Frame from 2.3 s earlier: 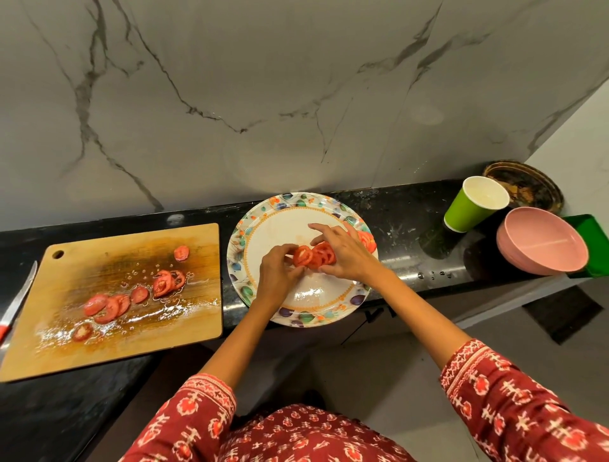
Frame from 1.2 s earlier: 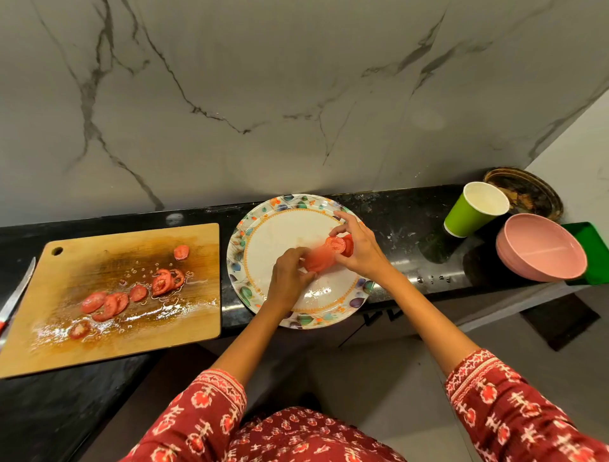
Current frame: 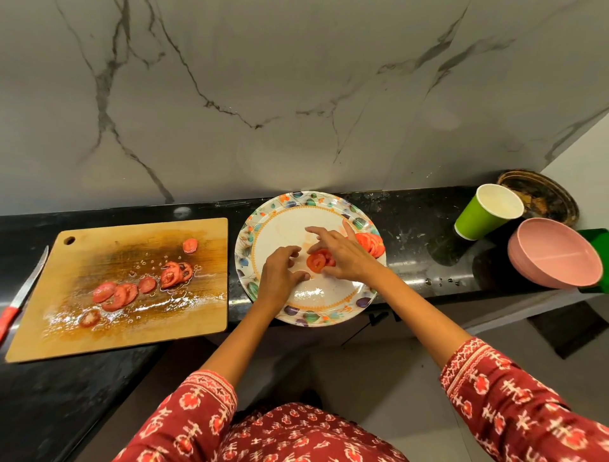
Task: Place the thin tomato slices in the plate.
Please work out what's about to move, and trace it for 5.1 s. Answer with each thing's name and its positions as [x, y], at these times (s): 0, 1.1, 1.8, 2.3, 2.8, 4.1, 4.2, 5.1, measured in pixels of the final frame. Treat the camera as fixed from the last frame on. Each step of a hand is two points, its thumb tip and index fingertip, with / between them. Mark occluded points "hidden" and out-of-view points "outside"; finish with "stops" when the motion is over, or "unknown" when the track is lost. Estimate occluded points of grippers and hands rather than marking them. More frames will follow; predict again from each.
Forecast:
row of overlapping tomato slices: [333, 255] [344, 250] [337, 250] [367, 246] stops
left hand: [309, 274]/[297, 248] [321, 267]/[311, 245] [307, 268]/[297, 245] [161, 289]/[158, 270] [68, 300]/[69, 282] [120, 286]/[124, 268] [129, 285]/[132, 267] [112, 298]/[116, 282]
right hand: [321, 268]/[307, 227] [371, 262]/[372, 225] [344, 238]/[343, 209] [216, 274]/[214, 251] [176, 271]/[184, 267] [182, 274]/[175, 269] [192, 274]/[186, 267] [138, 278]/[135, 266]

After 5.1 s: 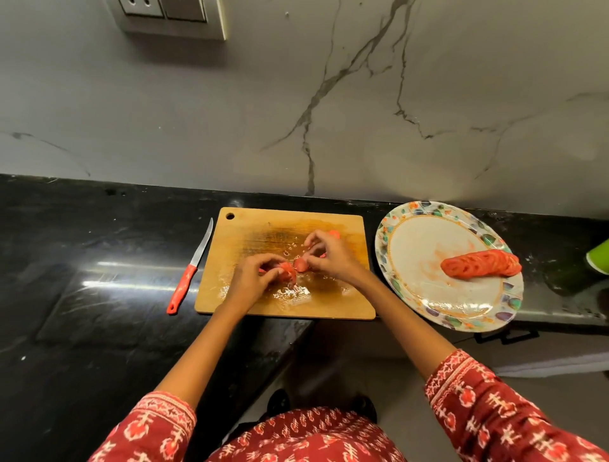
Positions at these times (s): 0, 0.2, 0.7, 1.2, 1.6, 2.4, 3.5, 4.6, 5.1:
thin round tomato slice: [267, 264] [267, 264] [265, 264] [292, 245] [356, 251] [445, 260] [454, 267] [449, 269] [449, 269]
thin tomato ring: [335, 260] [333, 260] [335, 265] [339, 271] [410, 259] [458, 267] hidden hidden hidden
left hand: [283, 271]/[287, 258] [263, 257]/[267, 243] [254, 263]/[256, 262] [287, 249]/[287, 242] [355, 254]/[358, 247] [439, 257]/[440, 256] [440, 261]/[438, 250] [264, 268]/[263, 254] [264, 256]/[264, 242]
right hand: [304, 258]/[303, 247] [338, 247]/[334, 239] [336, 264]/[335, 258] [343, 274]/[346, 267] [421, 258]/[418, 247] [469, 262]/[468, 255] [467, 257]/[468, 252] [321, 257]/[324, 252] [329, 245]/[324, 240]

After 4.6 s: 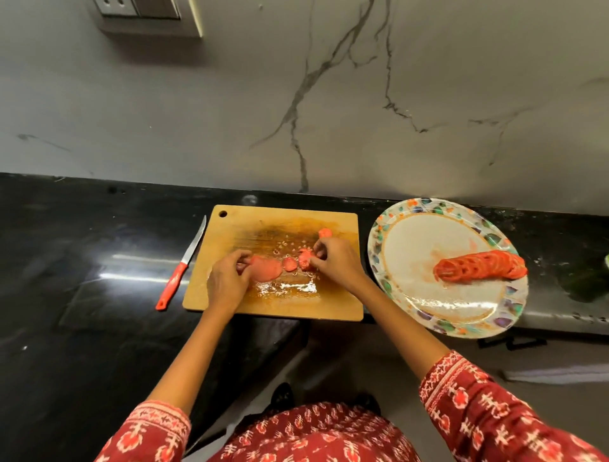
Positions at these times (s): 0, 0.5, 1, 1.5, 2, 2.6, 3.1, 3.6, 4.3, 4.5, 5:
thin red tomato slice: [306, 258] [313, 249] [283, 256] [262, 262] [264, 252] [235, 260] [244, 262] [344, 265] [427, 276] [438, 272] [447, 272]
broken tomato ring: hidden hidden [283, 268] [283, 268] [283, 268] [267, 265] [269, 265] [408, 264] [449, 269] [456, 269] hidden
left hand: [252, 267]/[252, 253] [251, 255]/[252, 241] [259, 255]/[263, 242] [259, 265]/[260, 262] [251, 255]/[252, 239] [225, 259]/[230, 249] [234, 261]/[240, 255] [335, 261]/[341, 259] [419, 269]/[425, 268] [428, 266]/[434, 264] [432, 263]/[433, 257]
right hand: [310, 256]/[313, 251] [318, 244]/[312, 238] [288, 248]/[286, 238] [267, 251]/[266, 239] [269, 244]/[268, 232] [271, 266]/[273, 262] [277, 266]/[278, 264] [413, 263]/[414, 266] [456, 271]/[458, 268] [456, 266]/[457, 261] [447, 263]/[448, 262]

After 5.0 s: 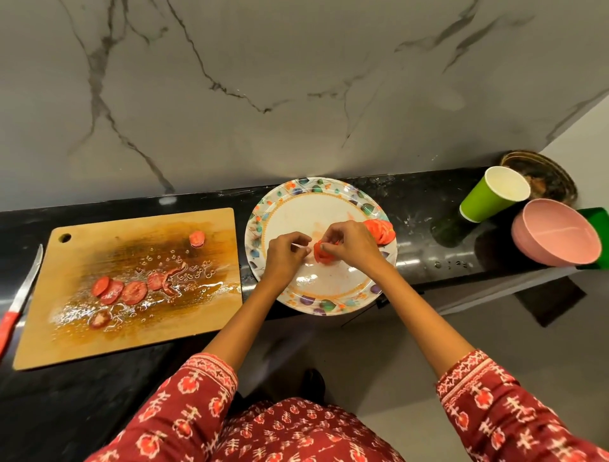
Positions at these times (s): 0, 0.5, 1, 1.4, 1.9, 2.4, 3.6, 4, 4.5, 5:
small tomato end slice: [197, 238] [197, 238] [197, 238] [197, 238] [195, 235] [86, 281] [147, 277] [249, 266] [286, 256] [300, 254]
curved tomato strip: [172, 279] [172, 279] [172, 279] [172, 279] [172, 279] [172, 279] [209, 269] [313, 253] [322, 251] hidden
left hand: [309, 247]/[310, 240] [310, 256]/[309, 245] [281, 254]/[280, 244] [160, 284]/[159, 271] [68, 298]/[70, 284] [95, 287]/[94, 275] [143, 281]/[144, 275] [247, 267]/[248, 261] [280, 258]/[282, 251] [294, 255]/[295, 249]
right hand: [321, 244]/[323, 242] [329, 237]/[328, 236] [311, 234]/[310, 232] [220, 252]/[221, 247] [191, 237]/[196, 233] [90, 278]/[85, 268] [212, 267]/[209, 265] [320, 250]/[320, 250] [326, 240]/[329, 238] [303, 253]/[300, 249]

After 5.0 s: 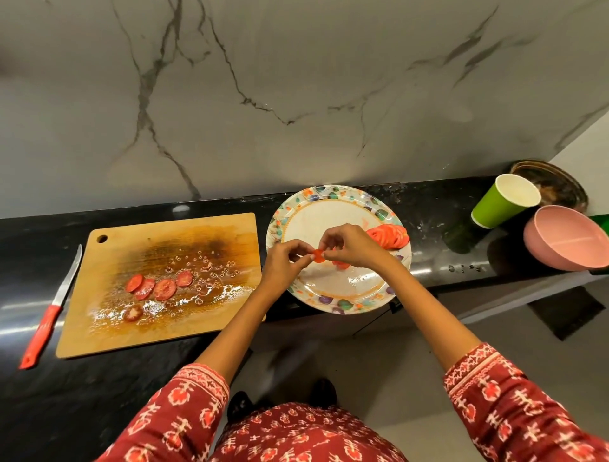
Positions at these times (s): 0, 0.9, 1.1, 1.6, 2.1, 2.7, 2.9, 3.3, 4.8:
small tomato end slice: [319, 255] [339, 255] [336, 256] [333, 258] [333, 258] [333, 258] [333, 258] [333, 258] hidden
small round tomato slice: [185, 278] [185, 278] [185, 278] [183, 279] [182, 279] [187, 280] [185, 276] [241, 268] [342, 252]
small red tomato end slice: [134, 283] [134, 283] [134, 283] [134, 283] [134, 283] [132, 284] [134, 281] [197, 264] [326, 259]
left hand: [314, 256]/[314, 250] [321, 263]/[324, 250] [314, 261]/[319, 249] [218, 264]/[220, 248] [118, 291]/[117, 273] [132, 285]/[129, 280] [131, 281]/[129, 278] [191, 262]/[193, 260] [322, 257]/[322, 247]
right hand: [322, 254]/[319, 250] [343, 249]/[346, 249] [342, 243]/[346, 243] [265, 251]/[270, 252] [178, 274]/[180, 264] [183, 272]/[181, 273] [187, 270]/[183, 269] [247, 266]/[245, 262] [351, 239]/[347, 236]

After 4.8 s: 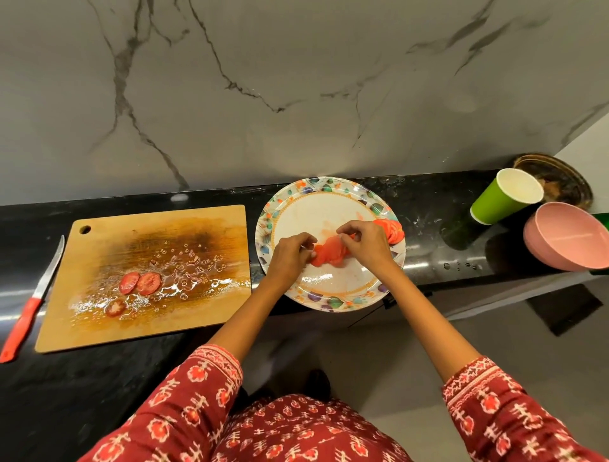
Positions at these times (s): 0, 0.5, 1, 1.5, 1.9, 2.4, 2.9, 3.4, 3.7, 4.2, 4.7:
round red tomato slice: [128, 283] [128, 283] [128, 283] [128, 283] [128, 283] [128, 283] [131, 282] [99, 285] [79, 301] [73, 311] [82, 312]
small tomato slice with pale core: [115, 308] [115, 308] [115, 308] [115, 308] [115, 308] [115, 308] [115, 308] [115, 308] [114, 309] [106, 317] [119, 315]
left hand: [313, 252]/[313, 242] [325, 263]/[319, 235] [325, 263]/[314, 234] [325, 263]/[314, 232] [264, 257]/[256, 234] [122, 282]/[122, 265] [128, 285]/[132, 271] [95, 287]/[96, 281] [79, 301]/[73, 298] [73, 314]/[68, 308] [81, 314]/[79, 308]
right hand: [343, 235]/[339, 231] [338, 262]/[334, 230] [332, 259]/[325, 223] [331, 256]/[326, 218] [338, 223]/[324, 210] [189, 264]/[183, 253] [146, 290]/[150, 268] [153, 274]/[154, 265] [109, 310]/[109, 299] [106, 317]/[103, 311] [117, 317]/[116, 313]

